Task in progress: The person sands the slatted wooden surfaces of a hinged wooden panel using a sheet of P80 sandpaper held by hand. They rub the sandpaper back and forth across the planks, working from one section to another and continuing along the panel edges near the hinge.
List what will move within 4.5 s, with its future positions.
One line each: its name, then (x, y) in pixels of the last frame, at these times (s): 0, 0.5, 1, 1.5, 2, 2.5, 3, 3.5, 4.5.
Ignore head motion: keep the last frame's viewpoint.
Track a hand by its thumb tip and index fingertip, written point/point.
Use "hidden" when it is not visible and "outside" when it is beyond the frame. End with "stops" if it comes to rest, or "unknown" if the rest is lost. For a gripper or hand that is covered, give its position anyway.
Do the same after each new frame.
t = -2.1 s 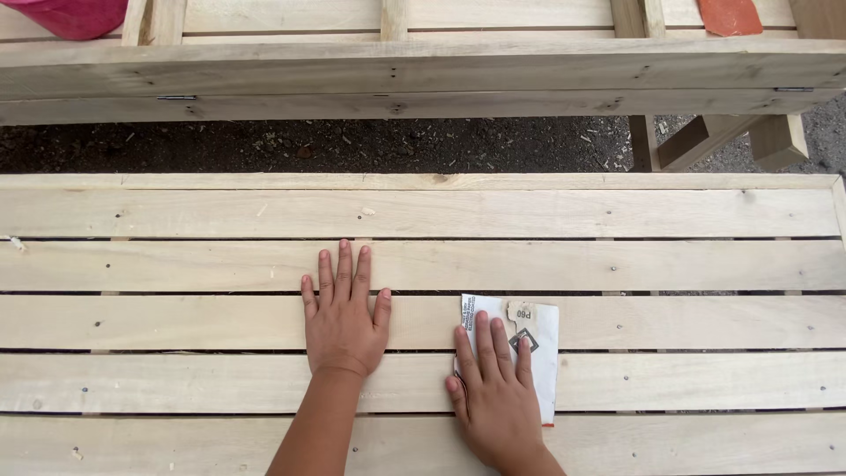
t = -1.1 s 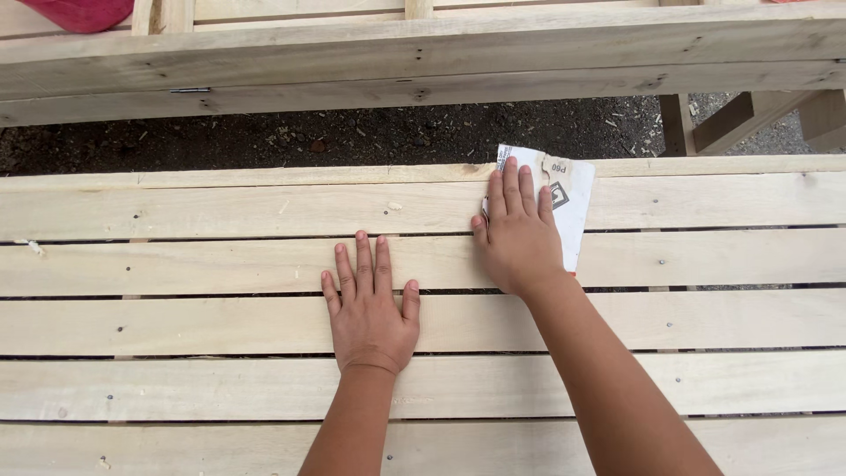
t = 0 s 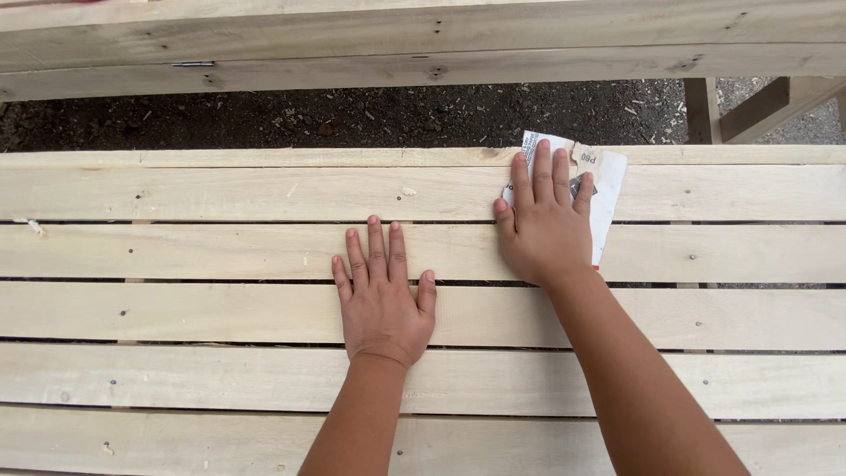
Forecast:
white-backed sandpaper sheet: (564, 204) (568, 331) (569, 373) (560, 192) (544, 205) (538, 339) (527, 364) (525, 209) (493, 198)
left hand: (428, 271)/(392, 225) (425, 265)/(389, 220) (427, 266)/(392, 221) (426, 267)/(390, 220) (426, 265)/(391, 219) (418, 265)/(383, 220) (396, 259)/(359, 222) stops
right hand: (500, 201)/(522, 155) (504, 341)/(528, 286) (499, 381)/(519, 322) (486, 190)/(513, 141) (479, 208)/(508, 157) (475, 353)/(488, 296) (457, 382)/(476, 324) (456, 213)/(482, 164) (433, 216)/(445, 168)

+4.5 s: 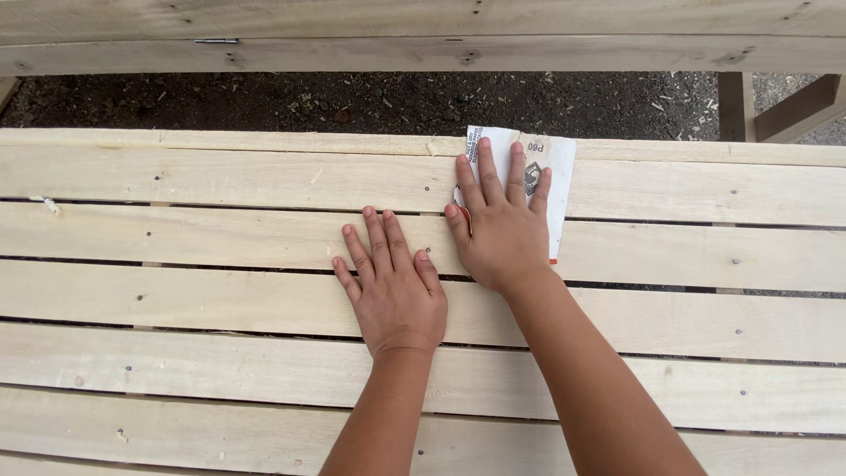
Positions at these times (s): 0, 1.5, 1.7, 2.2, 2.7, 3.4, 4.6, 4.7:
white-backed sandpaper sheet: (516, 194) (498, 166) (511, 268) (501, 191) (496, 169) (509, 165) (496, 187) (496, 168)
right hand: (454, 211)/(467, 162) (440, 187)/(455, 138) (454, 300)/(462, 240) (435, 210)/(449, 153) (430, 184)/(444, 134) (443, 179)/(464, 128) (434, 201)/(448, 149) (433, 182)/(450, 130)

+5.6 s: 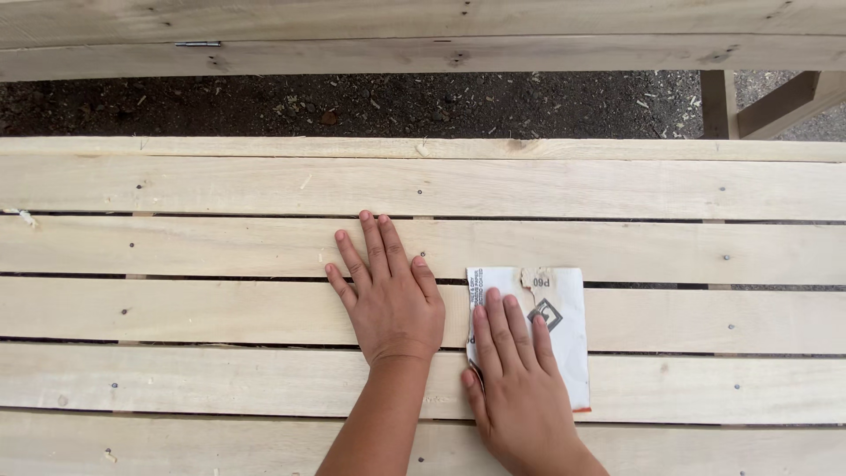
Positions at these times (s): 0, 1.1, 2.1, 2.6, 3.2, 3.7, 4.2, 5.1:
white-backed sandpaper sheet: (527, 340) (567, 161) (509, 361) (507, 237) (497, 166) (500, 194) (503, 299) (589, 192)
left hand: (416, 257)/(378, 216) (416, 256)/(376, 217) (409, 261)/(376, 218) (410, 262)/(380, 217) (411, 260)/(382, 215) (412, 260)/(380, 216) (410, 263)/(375, 220) (408, 228)/(381, 183)
right hand: (462, 367)/(479, 306) (503, 157)/(526, 114) (454, 392)/(460, 329) (443, 258)/(458, 200) (433, 174)/(454, 123) (440, 206)/(451, 157) (442, 326)/(446, 275) (529, 193)/(546, 146)

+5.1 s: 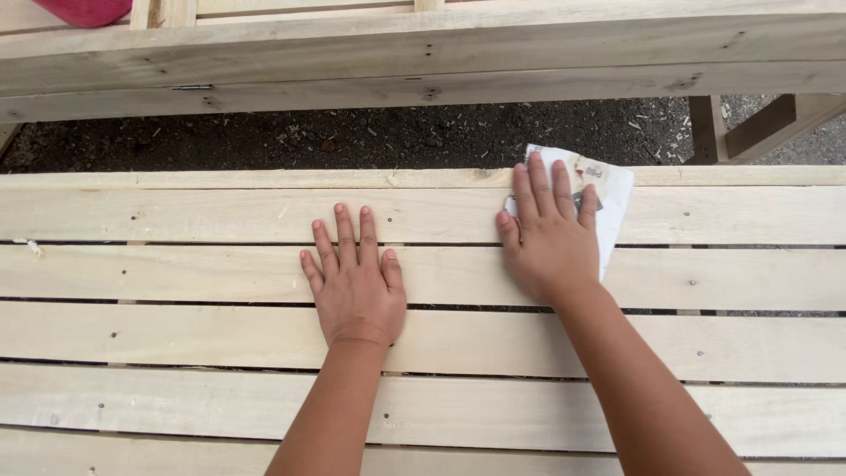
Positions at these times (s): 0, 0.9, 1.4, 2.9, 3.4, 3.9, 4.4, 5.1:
white-backed sandpaper sheet: (568, 213) (666, 193) (581, 188) (631, 189) (709, 188) (555, 188) (472, 190) (460, 190)
right hand: (508, 215)/(525, 169) (613, 167)/(635, 144) (513, 175)/(532, 140) (587, 182)/(577, 153) (649, 181)/(650, 152) (523, 188)/(517, 140) (435, 203)/(433, 163) (406, 203)/(413, 154)

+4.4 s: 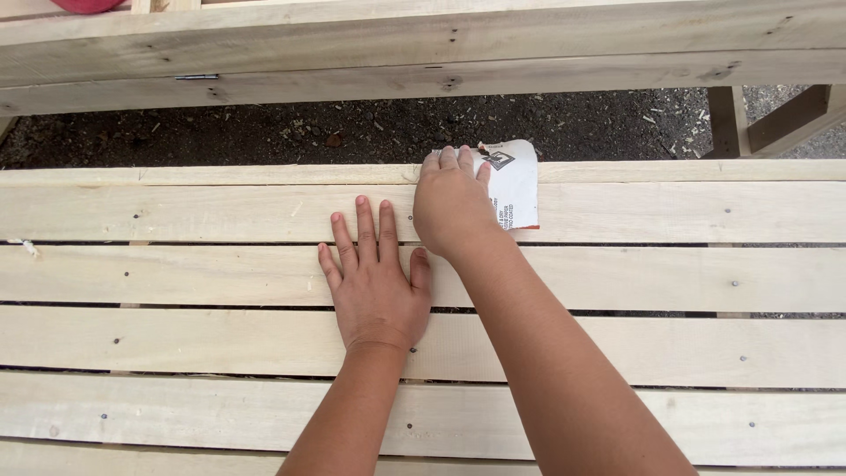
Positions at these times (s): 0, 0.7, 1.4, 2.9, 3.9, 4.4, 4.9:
white-backed sandpaper sheet: (489, 186) (478, 187) (495, 238) (468, 211) (823, 172) (577, 223) (469, 215)
left hand: (418, 248)/(384, 199) (421, 250)/(385, 203) (406, 256)/(379, 204) (391, 253)/(370, 206) stops
right hand: (451, 199)/(449, 158) (422, 199)/(428, 148) (434, 271)/(444, 211) (414, 229)/(422, 179) (757, 169)/(784, 133) (535, 242)/(538, 194) (420, 250)/(423, 202)

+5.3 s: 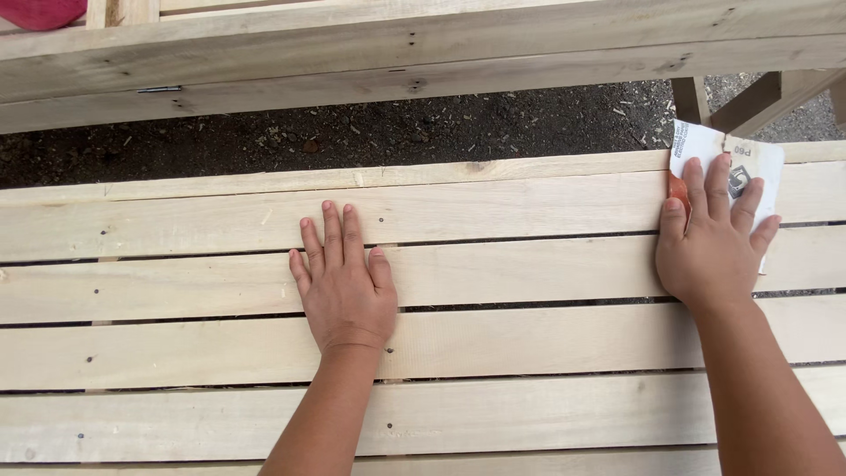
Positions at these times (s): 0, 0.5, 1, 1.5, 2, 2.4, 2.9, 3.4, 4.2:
white-backed sandpaper sheet: (722, 198) (501, 191) (459, 180) (699, 224) (696, 264) (463, 286) (653, 277) (728, 261) (721, 295)
left hand: (374, 250)/(345, 206) (372, 253)/(348, 206) (376, 254)/(350, 209) (376, 252)/(349, 206) (383, 259)/(357, 214) (390, 319)/(366, 274) (392, 315)/(368, 270) (386, 314)/(366, 270) (385, 313)/(366, 268)
right hand: (667, 194)/(691, 153) (453, 223)/(442, 181) (409, 214)/(412, 170) (628, 214)/(656, 163) (636, 265)/(656, 222) (403, 316)/(405, 266) (575, 271)/(611, 231) (671, 261)/(701, 221) (644, 271)/(702, 236)

